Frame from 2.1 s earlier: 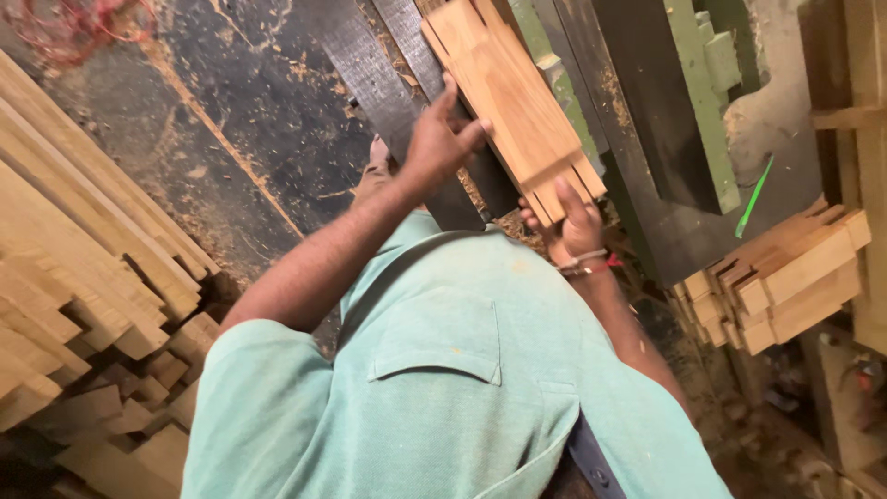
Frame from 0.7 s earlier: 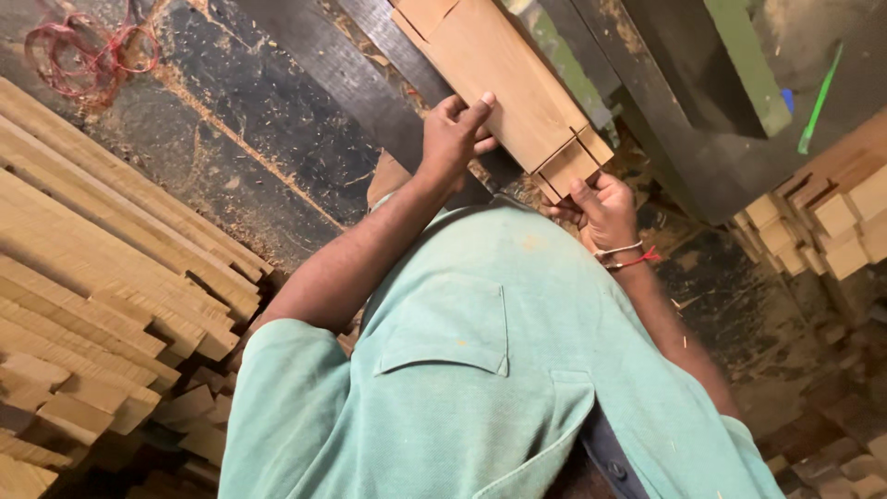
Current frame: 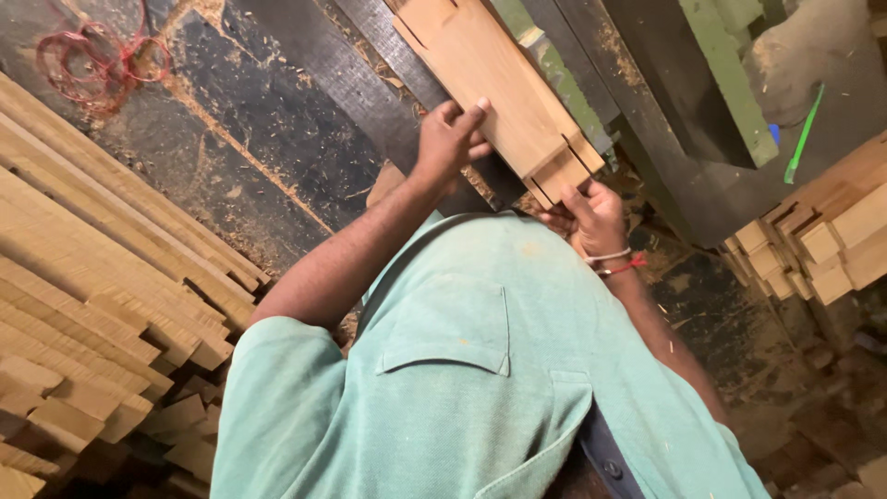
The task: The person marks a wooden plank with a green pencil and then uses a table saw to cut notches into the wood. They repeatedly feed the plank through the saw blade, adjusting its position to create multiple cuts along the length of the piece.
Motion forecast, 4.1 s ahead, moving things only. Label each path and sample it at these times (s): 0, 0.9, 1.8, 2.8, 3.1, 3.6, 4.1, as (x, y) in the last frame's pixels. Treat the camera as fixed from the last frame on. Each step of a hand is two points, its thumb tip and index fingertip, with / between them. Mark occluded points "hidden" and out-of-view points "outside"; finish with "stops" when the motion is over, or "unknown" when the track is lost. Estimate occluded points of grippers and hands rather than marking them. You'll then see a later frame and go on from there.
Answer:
wooden plank with slotted tenon ends: (493, 86) (571, 248) (830, 211) hidden hidden hidden hidden
pale wooden plank with tenon ends: (884, 209) (884, 209) (884, 209) (884, 209) outside outside (594, 232)
left hand: (485, 107)/(485, 114) (558, 320)/(584, 200) (765, 299)/(789, 201) (758, 239)/(745, 194) (776, 243)/(763, 202) (829, 259)/(813, 209) (555, 221)/(551, 198)
right hand: (571, 190)/(563, 187) (651, 304)/(672, 278) (796, 309)/(790, 271) outside (855, 178)/outside (865, 237)/outside (658, 265)/(635, 228)

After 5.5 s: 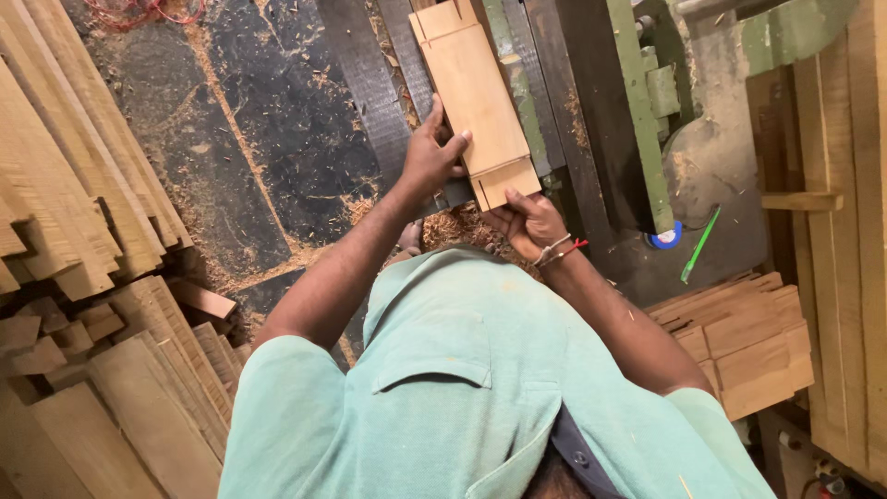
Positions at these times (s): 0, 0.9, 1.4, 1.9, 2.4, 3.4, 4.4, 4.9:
pale wooden plank with tenon ends: (474, 101) (492, 160) (496, 144) (479, 103) (492, 138) (881, 247) hidden hidden
reddish wooden plank with tenon ends: hidden hidden hidden hidden hidden hidden (755, 335) (721, 335)
left hand: (466, 135)/(432, 95) (471, 165)/(466, 150) (471, 135)/(475, 148) (461, 101)/(465, 116) (474, 134)/(475, 146) (771, 359)/(766, 241) (709, 313)/(689, 256) (721, 323)/(701, 269)
right hand: (512, 189)/(499, 183) (562, 250)/(565, 222) (533, 237)/(523, 237) (521, 204)/(516, 209) (536, 228)/(528, 227) (784, 327)/(800, 308) (816, 322)/(834, 343) (678, 327)/(730, 325)

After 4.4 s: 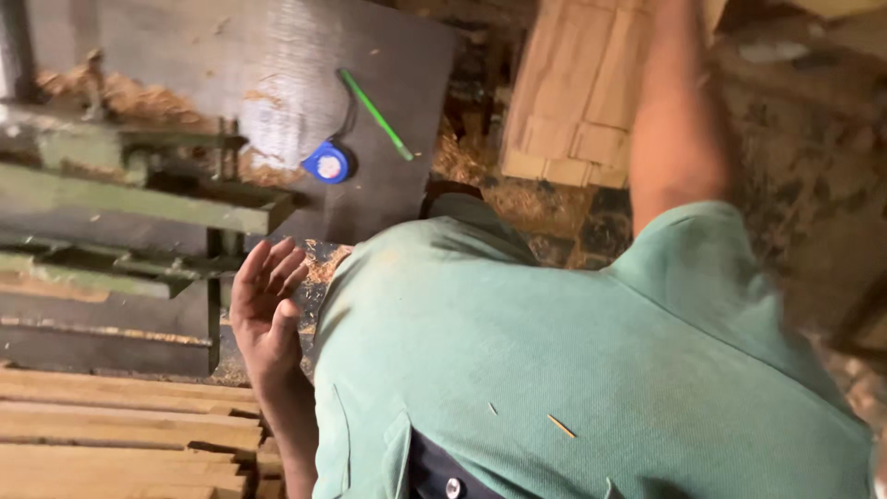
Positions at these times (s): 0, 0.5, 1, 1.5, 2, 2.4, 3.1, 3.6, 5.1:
reddish wooden plank with tenon ends: (565, 69) (557, 93) (474, 97) (106, 401) (159, 331) (120, 322) (107, 318) (180, 345) (113, 318)
left hand: (288, 309)/(261, 247) (317, 295)/(294, 231) (301, 312)/(270, 261) (149, 394)/(154, 362) (182, 338)/(161, 324) (146, 329)/(124, 318) (132, 329)/(111, 316) (153, 343)/(127, 351) (154, 338)/(120, 331)
right hand: outside (526, 123)/(557, 71) (497, 163)/(527, 104) (199, 388)/(158, 344) (256, 341)/(263, 326) (233, 332)/(245, 328) (221, 328)/(235, 325) (299, 331)/(275, 323) (246, 309)/(254, 313)

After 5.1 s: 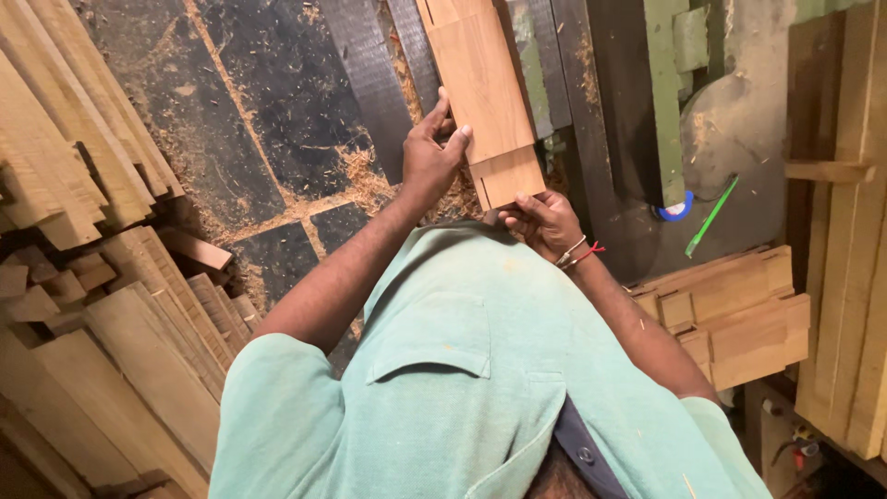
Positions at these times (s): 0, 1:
left hand: (467, 130)/(443, 88) (447, 119)/(443, 78)

